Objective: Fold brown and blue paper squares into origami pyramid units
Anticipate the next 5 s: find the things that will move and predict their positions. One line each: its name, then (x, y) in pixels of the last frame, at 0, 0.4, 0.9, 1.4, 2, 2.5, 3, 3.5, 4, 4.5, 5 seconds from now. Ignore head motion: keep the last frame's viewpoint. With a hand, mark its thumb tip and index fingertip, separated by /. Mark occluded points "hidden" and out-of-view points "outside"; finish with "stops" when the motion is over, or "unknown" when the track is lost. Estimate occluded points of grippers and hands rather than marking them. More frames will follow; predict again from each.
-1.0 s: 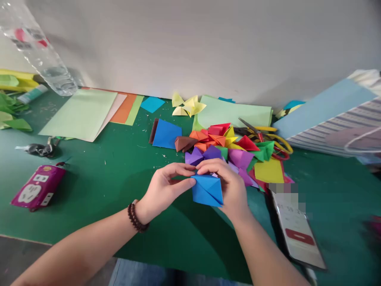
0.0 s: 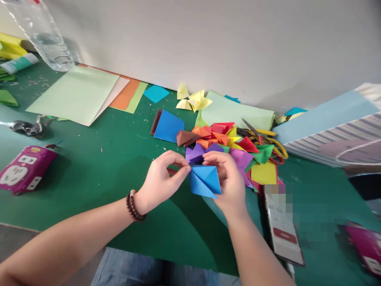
blue folded origami unit: (205, 181) (200, 170) (203, 171) (203, 173) (206, 172) (207, 179) (206, 181) (205, 181) (204, 181) (201, 169) (195, 164)
left hand: (189, 167)/(189, 171) (185, 164)/(187, 167) (187, 168)/(190, 174) (185, 172)/(186, 180) (196, 173)/(196, 170) (202, 181)/(202, 178) (203, 181)/(200, 180) (200, 181)/(200, 181) (196, 179)/(196, 182) (195, 169)/(194, 158) (199, 174)/(196, 154)
right hand: (200, 173)/(205, 164) (203, 172)/(193, 170) (196, 172)/(192, 165) (195, 175)/(190, 170) (199, 174)/(196, 165) (201, 181)/(193, 166) (199, 180)/(189, 167) (197, 182)/(188, 168) (196, 179)/(189, 169) (202, 167)/(191, 158) (210, 167)/(194, 152)

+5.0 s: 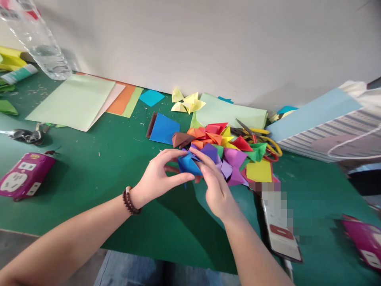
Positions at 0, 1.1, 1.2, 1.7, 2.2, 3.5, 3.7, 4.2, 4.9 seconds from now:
blue folded origami unit: (189, 165) (186, 173) (185, 175) (180, 177) (181, 170) (184, 181) (183, 179) (182, 180) (179, 182)
left hand: (192, 175)/(189, 155) (190, 171)/(186, 166) (188, 171)/(187, 165) (173, 177)/(181, 167) (177, 171)/(181, 160) (183, 169)/(188, 166) (183, 170)/(186, 163) (182, 171)/(184, 171) (175, 173)/(183, 174)
right hand: (203, 167)/(188, 153) (192, 173)/(189, 156) (192, 174)/(186, 159) (189, 173)/(181, 165) (188, 171)/(186, 168) (194, 169)/(185, 174) (190, 169)/(187, 166) (189, 170)/(185, 171) (183, 173)/(182, 171)

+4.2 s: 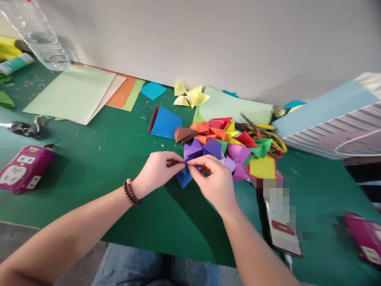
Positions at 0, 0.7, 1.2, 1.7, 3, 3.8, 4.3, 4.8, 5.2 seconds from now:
blue folded origami unit: (184, 175) (181, 177) (181, 173) (183, 179) (185, 166) (187, 159) (189, 156) (187, 157) (187, 159)
left hand: (184, 166)/(186, 166) (177, 168)/(185, 169) (176, 168)/(182, 167) (176, 173)/(188, 156) (179, 172)/(187, 164) (184, 162)/(183, 156) (179, 159)/(189, 156) (176, 160)/(187, 157) (182, 168)/(188, 160)
right hand: (191, 165)/(188, 166) (185, 168)/(184, 166) (186, 167)/(186, 166) (186, 166)/(185, 165) (184, 166)/(184, 164) (195, 156)/(191, 163) (191, 163)/(192, 145) (193, 163)/(194, 143) (195, 157)/(191, 150)

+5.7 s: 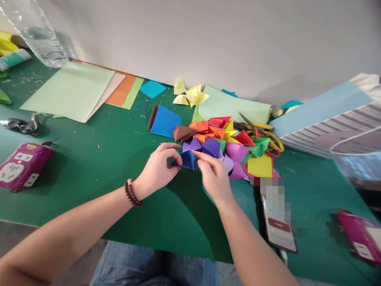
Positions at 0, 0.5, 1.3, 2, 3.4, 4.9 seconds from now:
blue folded origami unit: (188, 160) (187, 163) (175, 164) (182, 160) (160, 185) (167, 182)
left hand: (177, 168)/(181, 168) (181, 170)/(182, 166) (172, 162)/(176, 158) (175, 159)/(185, 158) (164, 179)/(163, 178) (164, 176)/(168, 176)
right hand: (197, 159)/(186, 153) (191, 161)/(190, 161) (184, 165)/(180, 166) (192, 158)/(188, 155) (174, 174)/(171, 175) (171, 185)/(173, 190)

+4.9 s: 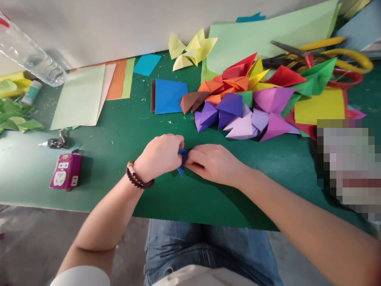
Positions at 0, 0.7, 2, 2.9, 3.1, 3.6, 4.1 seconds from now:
blue folded origami unit: (182, 160) (197, 134) (197, 160) (201, 119) (203, 120) (200, 108) (247, 68)
left hand: (177, 155)/(182, 154) (192, 130)/(196, 129) (188, 139)/(185, 151) (194, 118)/(187, 129) (194, 118)/(184, 130) (189, 113)/(178, 129) (152, 104)/(150, 102)
right hand: (187, 162)/(191, 166) (208, 130)/(206, 138) (200, 144)/(200, 151) (202, 130)/(200, 108) (202, 133)/(205, 101) (208, 125)/(203, 100) (263, 81)/(258, 67)

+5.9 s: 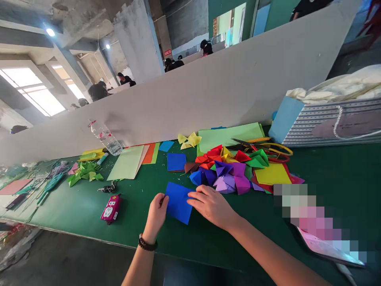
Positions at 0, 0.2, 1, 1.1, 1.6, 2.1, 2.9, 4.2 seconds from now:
blue paper square: (179, 202) (191, 220) (211, 229) (211, 227) (206, 219) (207, 239) (202, 223) (203, 222)
left hand: (172, 197)/(167, 206) (179, 209)/(178, 217) (204, 242)/(203, 227) (212, 252)/(208, 237) (199, 232)/(196, 216) (195, 229)/(201, 228) (199, 244)/(201, 241) (195, 234)/(199, 224)
right hand: (194, 202)/(189, 204) (208, 227)/(200, 226) (229, 243)/(213, 242) (227, 242)/(214, 240) (212, 220)/(215, 220) (230, 243)/(219, 241) (210, 229)/(214, 233) (203, 214)/(215, 223)

